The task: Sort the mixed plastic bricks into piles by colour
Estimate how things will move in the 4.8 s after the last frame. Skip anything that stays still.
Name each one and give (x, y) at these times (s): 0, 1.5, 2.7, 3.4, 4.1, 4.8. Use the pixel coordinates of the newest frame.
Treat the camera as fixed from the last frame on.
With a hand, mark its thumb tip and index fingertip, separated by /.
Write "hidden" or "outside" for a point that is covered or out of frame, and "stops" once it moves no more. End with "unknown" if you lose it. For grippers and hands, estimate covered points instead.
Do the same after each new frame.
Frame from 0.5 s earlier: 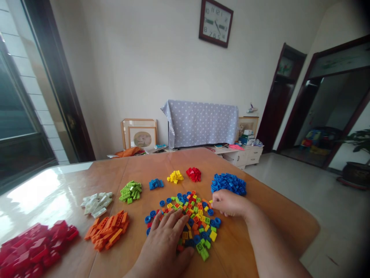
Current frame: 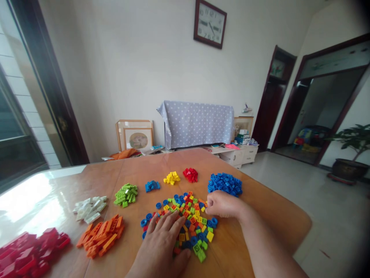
right hand: (209, 211)/(213, 210) (208, 211)/(208, 212) (211, 215)/(210, 212) (227, 175)/(227, 176) (204, 206)/(203, 203) (207, 202)/(205, 201)

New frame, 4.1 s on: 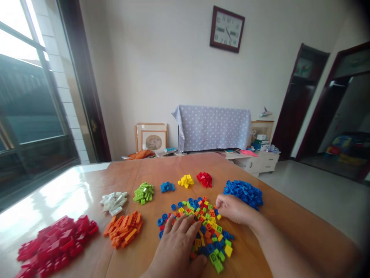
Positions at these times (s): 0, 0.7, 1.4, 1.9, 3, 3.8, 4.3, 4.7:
left hand: (203, 263)/(204, 225) (207, 262)/(205, 224) (204, 263)/(204, 225) (199, 253)/(203, 224) (170, 215)/(176, 207) (182, 224)/(182, 215) (181, 225)/(186, 225) (182, 225)/(185, 227)
right hand: (220, 213)/(219, 209) (223, 208)/(220, 208) (223, 193)/(224, 197) (219, 202)/(219, 204) (201, 217)/(194, 213) (201, 212)/(197, 211) (201, 207)/(202, 208) (193, 204)/(195, 207)

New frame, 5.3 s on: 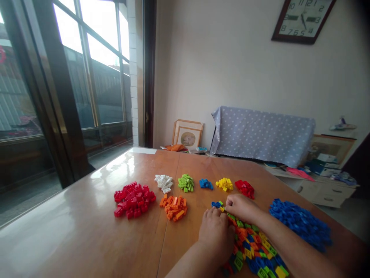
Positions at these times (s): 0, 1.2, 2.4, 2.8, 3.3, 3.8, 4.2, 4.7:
small orange brick: hidden hidden hidden hidden hidden hidden (224, 207) (207, 199)
left hand: (233, 228)/(230, 226) (233, 230)/(230, 222) (217, 209)/(220, 205) (220, 215)/(222, 208) (223, 221)/(225, 221) (227, 222)/(229, 222) (228, 209)/(226, 206) (210, 201)/(210, 197)
right hand: (229, 208)/(230, 210) (195, 189)/(196, 189) (240, 228)/(238, 224) (251, 221)/(249, 223) (253, 219)/(253, 221) unknown

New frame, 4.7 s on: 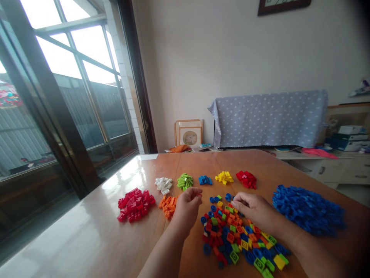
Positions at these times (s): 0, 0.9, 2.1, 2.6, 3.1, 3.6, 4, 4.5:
left hand: (202, 197)/(202, 193) (190, 198)/(194, 195) (198, 198)/(201, 194) (214, 201)/(206, 196) (211, 206)/(212, 201) (206, 216)/(211, 211) (213, 221)/(217, 217) (215, 220)/(222, 216)
right hand: (234, 202)/(239, 210) (232, 205)/(233, 208) (227, 207)/(225, 207) (226, 209)/(225, 211) (237, 203)/(235, 206) (237, 218)/(235, 218) (233, 224)/(229, 227) (231, 223)/(227, 222)

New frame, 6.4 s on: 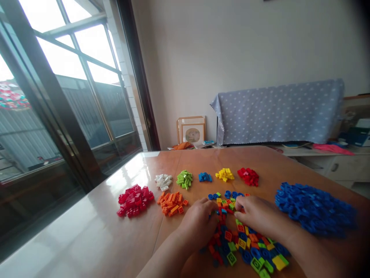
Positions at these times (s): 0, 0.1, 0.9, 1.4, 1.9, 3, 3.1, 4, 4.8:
small lime green brick: hidden hidden (233, 203) (234, 206) (224, 206) (187, 179) (186, 178) hidden hidden
left hand: (216, 217)/(222, 213) (216, 218)/(222, 213) (212, 213)/(218, 208) (214, 216)/(220, 213) (214, 212)/(219, 210) (217, 216)/(214, 210) (217, 217)/(214, 210) (219, 218)/(214, 211) (185, 188)/(189, 191)
right hand: (239, 213)/(243, 214) (239, 212)/(242, 213) (238, 205)/(235, 202) (237, 207)/(235, 207) (226, 210)/(222, 208) (190, 182)/(190, 181) (188, 182)/(188, 180) (194, 185)/(192, 184) unknown

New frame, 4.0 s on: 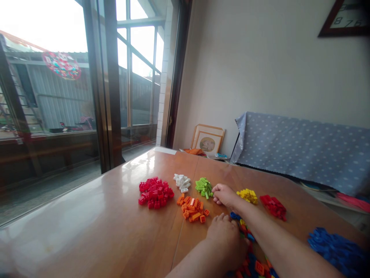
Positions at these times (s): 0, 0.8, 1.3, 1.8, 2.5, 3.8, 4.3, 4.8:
pile of orange bricks: (193, 208) (193, 208) (189, 207) (186, 206) (184, 215) hidden hidden (184, 216)
left hand: (251, 242)/(241, 231) (227, 197)/(229, 201) (227, 192)/(226, 194) (227, 192)/(226, 199) (227, 192)/(226, 201) (242, 205)/(238, 215) (238, 202)/(232, 215) (232, 196)/(230, 212)

